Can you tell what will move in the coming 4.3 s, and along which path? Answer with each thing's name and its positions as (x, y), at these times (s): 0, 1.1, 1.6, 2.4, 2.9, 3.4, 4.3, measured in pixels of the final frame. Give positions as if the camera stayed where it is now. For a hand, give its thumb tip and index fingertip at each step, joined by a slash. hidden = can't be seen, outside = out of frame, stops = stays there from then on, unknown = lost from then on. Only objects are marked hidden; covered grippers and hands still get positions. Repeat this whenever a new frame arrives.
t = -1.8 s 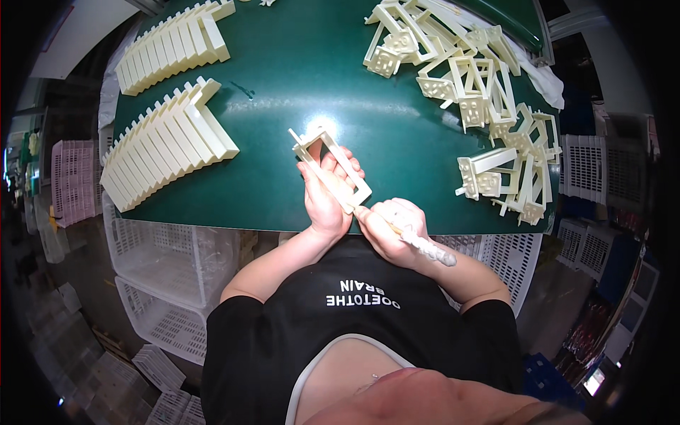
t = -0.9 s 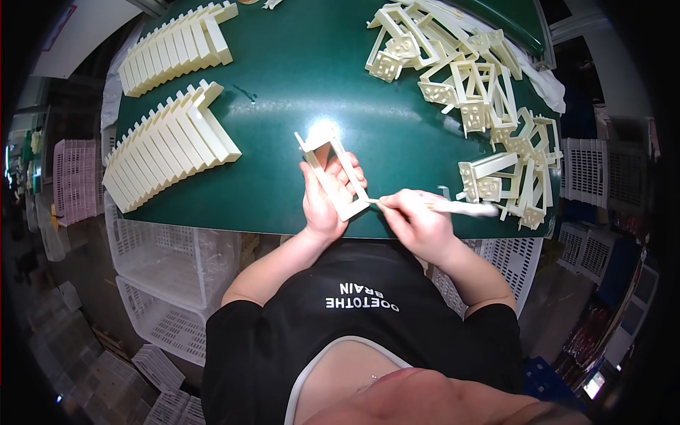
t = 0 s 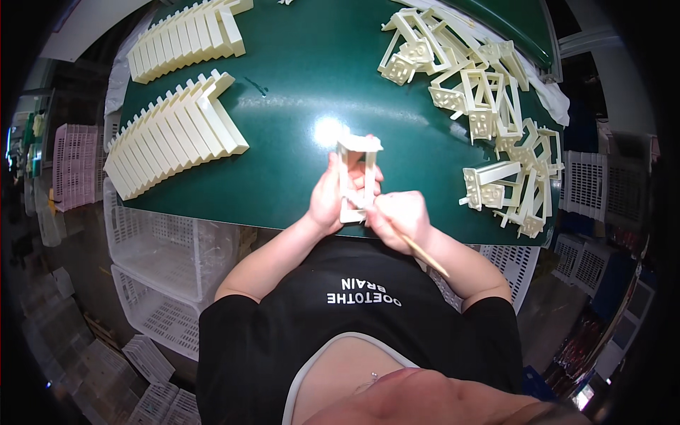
wooden stick with cloth-wrapped tip: (395, 231) (446, 214) (455, 171) (419, 199) (421, 216) (513, 218) (452, 201)
cream plastic frame: (358, 181) (374, 174) (372, 177) (121, 176) (127, 170) (111, 183) (111, 183)
cream plastic frame: (503, 192) (503, 192) (503, 192) (503, 192) (503, 192) (501, 195) (369, 180)
left hand: (330, 152)/(369, 141) (375, 168)/(372, 151) (376, 199)/(372, 162) (115, 169)/(113, 170) (130, 169)/(130, 166) (231, 150)/(235, 126) (384, 191)/(369, 161)
right hand: (368, 213)/(371, 219) (451, 200)/(433, 209) (458, 155)/(444, 163) (399, 185)/(408, 199) (401, 200)/(408, 211) (499, 205)/(510, 203) (465, 229)/(431, 186)

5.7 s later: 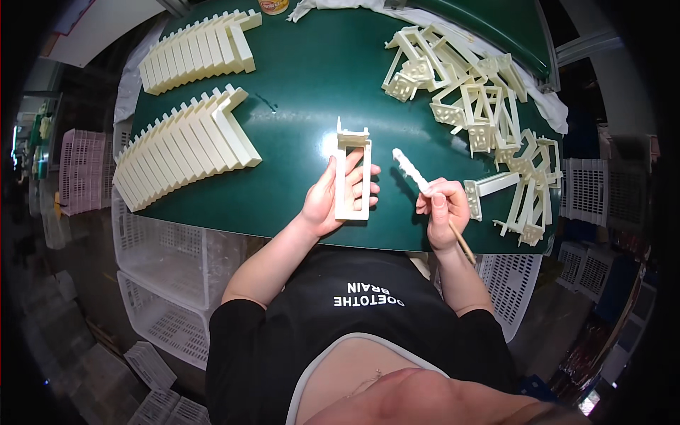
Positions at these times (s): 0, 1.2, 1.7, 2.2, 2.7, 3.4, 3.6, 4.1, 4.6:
wooden stick with cloth-wrapped tip: (436, 204) (426, 194) (383, 247) (386, 252) (388, 230) (385, 241) (386, 249) (396, 251) (414, 243)
cream plastic frame: (353, 175) (352, 177) (366, 181) (365, 189) (354, 179) (357, 183) (363, 185) (366, 185) (375, 192)
left hand: (331, 157)/(366, 149) (328, 161)/(360, 150) (366, 201)/(334, 163) (351, 209)/(339, 182) (346, 197)/(345, 172) (363, 200)/(326, 182) (365, 201)/(335, 182) (367, 200)/(341, 181) (374, 208)/(357, 186)
right hand: (440, 194)/(427, 193) (421, 176)/(412, 185) (363, 235)/(369, 237) (372, 244)/(377, 245) (377, 227)/(392, 235) (372, 238)/(389, 242) (372, 244)/(390, 249) (380, 243)/(402, 249) (398, 237)/(414, 244)

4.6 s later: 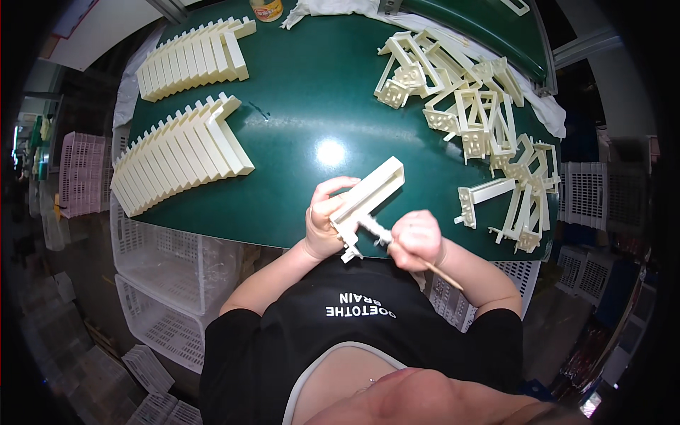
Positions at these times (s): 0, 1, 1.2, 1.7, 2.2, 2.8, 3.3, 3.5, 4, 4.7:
wooden stick with cloth-wrapped tip: (406, 250) (419, 234) (458, 217) (399, 250) (406, 211) (397, 179) (413, 188) (415, 172) (416, 198) (390, 198)
cream plastic frame: (365, 199) (356, 193) (356, 193) (339, 198) (323, 200) (335, 195) (336, 200) (341, 194) (156, 102) (148, 85)
left hand: (366, 215)/(348, 193) (362, 212)/(336, 186) (352, 221)/(346, 177) (319, 178)/(354, 172) (325, 182)/(356, 172) (331, 178)/(359, 182) (327, 184)/(355, 190) (335, 180)/(361, 188) (122, 97)/(152, 78) (148, 82)/(152, 83)
right hand: (390, 244)/(406, 251) (405, 227)/(423, 233) (461, 207)/(453, 221) (392, 247)/(393, 253) (400, 200)/(394, 208) (393, 159)/(385, 174) (416, 169)/(402, 184) (418, 154)/(403, 163) (413, 178)/(410, 198) (387, 180)/(385, 200)

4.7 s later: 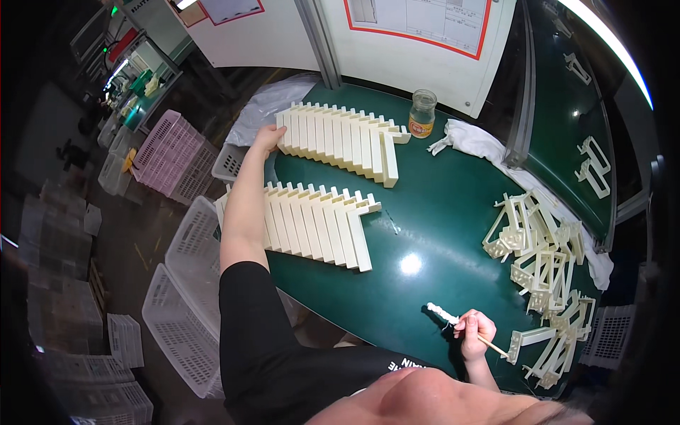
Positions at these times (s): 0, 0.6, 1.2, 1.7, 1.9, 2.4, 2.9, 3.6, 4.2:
wooden stick with cloth-wrapped tip: (466, 329) (482, 348) (494, 348) (492, 341) (514, 344) (481, 349) (481, 350) (607, 206) (486, 327)
cream plastic frame: (284, 130) (429, 272) (452, 336) (446, 333) (436, 340) (318, 205) (257, 133) (304, 142) (304, 142)
cream plastic frame: (592, 180) (592, 180) (592, 180) (592, 180) (592, 180) (592, 180) (592, 180) (592, 203) (467, 326)
cream plastic frame: (595, 155) (595, 155) (595, 155) (595, 155) (595, 155) (595, 155) (595, 155) (602, 179) (574, 239)
left hand: (285, 127)/(287, 129) (406, 270)/(421, 245) (433, 331)/(446, 335) (432, 327)/(446, 330) (421, 339)/(435, 327) (503, 147)/(508, 152) (256, 139)/(252, 131) (342, 165)/(350, 149) (463, 291)/(489, 292)
right hand: (471, 315)/(461, 329) (497, 348)/(479, 349) (509, 336)/(491, 346) (500, 326)/(482, 334) (524, 335)/(509, 330) (476, 335)/(469, 341) (483, 338)/(474, 348) (602, 201)/(605, 196) (476, 320)/(482, 326)

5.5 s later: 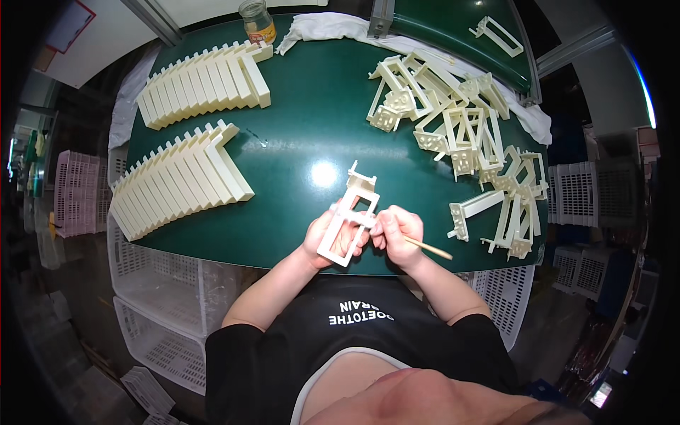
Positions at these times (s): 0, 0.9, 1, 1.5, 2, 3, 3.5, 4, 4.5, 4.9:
wooden stick with cloth-wrapped tip: (395, 234) (406, 227) (398, 242) (405, 240) (408, 230) (406, 246) (394, 288) (402, 238) (376, 251) (400, 235)
cream plastic frame: (348, 221) (353, 226) (352, 227) (354, 229) (356, 229) (364, 218) (357, 219) (334, 209) (337, 206) (360, 211)
left hand: (337, 199)/(368, 206) (346, 199)/(377, 213) (344, 202)/(376, 215) (348, 204)/(369, 192) (345, 204)/(366, 190) (358, 215)/(351, 180) (345, 201)/(347, 172) (315, 189)/(334, 167) (318, 185)/(341, 171) (360, 213)/(351, 183)
right hand: (388, 211)/(381, 229) (401, 206)/(393, 224) (390, 222)/(384, 240) (393, 227)/(392, 238) (402, 218)/(392, 236) (397, 226)/(394, 242) (372, 269)/(387, 272) (390, 229)/(386, 240) (352, 228)/(357, 245) (394, 237)/(392, 232)

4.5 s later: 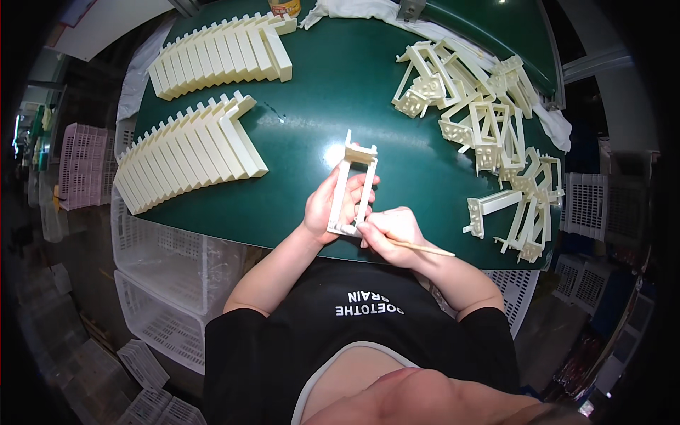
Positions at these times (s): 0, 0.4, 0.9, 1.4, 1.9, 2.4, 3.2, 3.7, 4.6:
wooden stick with cloth-wrapped tip: (391, 241) (418, 227) (436, 245) (447, 218) (436, 225) (430, 233) (442, 228) (434, 207) (402, 204)
cream plastic frame: (353, 191) (377, 199) (382, 186) (366, 180) (370, 192) (377, 189) (351, 185) (348, 184) (346, 184)
left hand: (335, 168)/(360, 155) (377, 200)/(370, 168) (372, 208)/(369, 169) (359, 200)/(362, 163) (360, 205)/(372, 183) (370, 209)/(369, 171) (359, 198)/(369, 185) (329, 161)/(370, 160) (330, 166)/(366, 170)
right hand: (369, 216)/(372, 234) (413, 229)/(410, 223) (421, 246)/(423, 240) (435, 224)/(435, 220) (433, 200)/(424, 229) (442, 233)/(421, 234) (438, 201)/(428, 218) (427, 196)/(423, 201) (391, 191)/(384, 198)

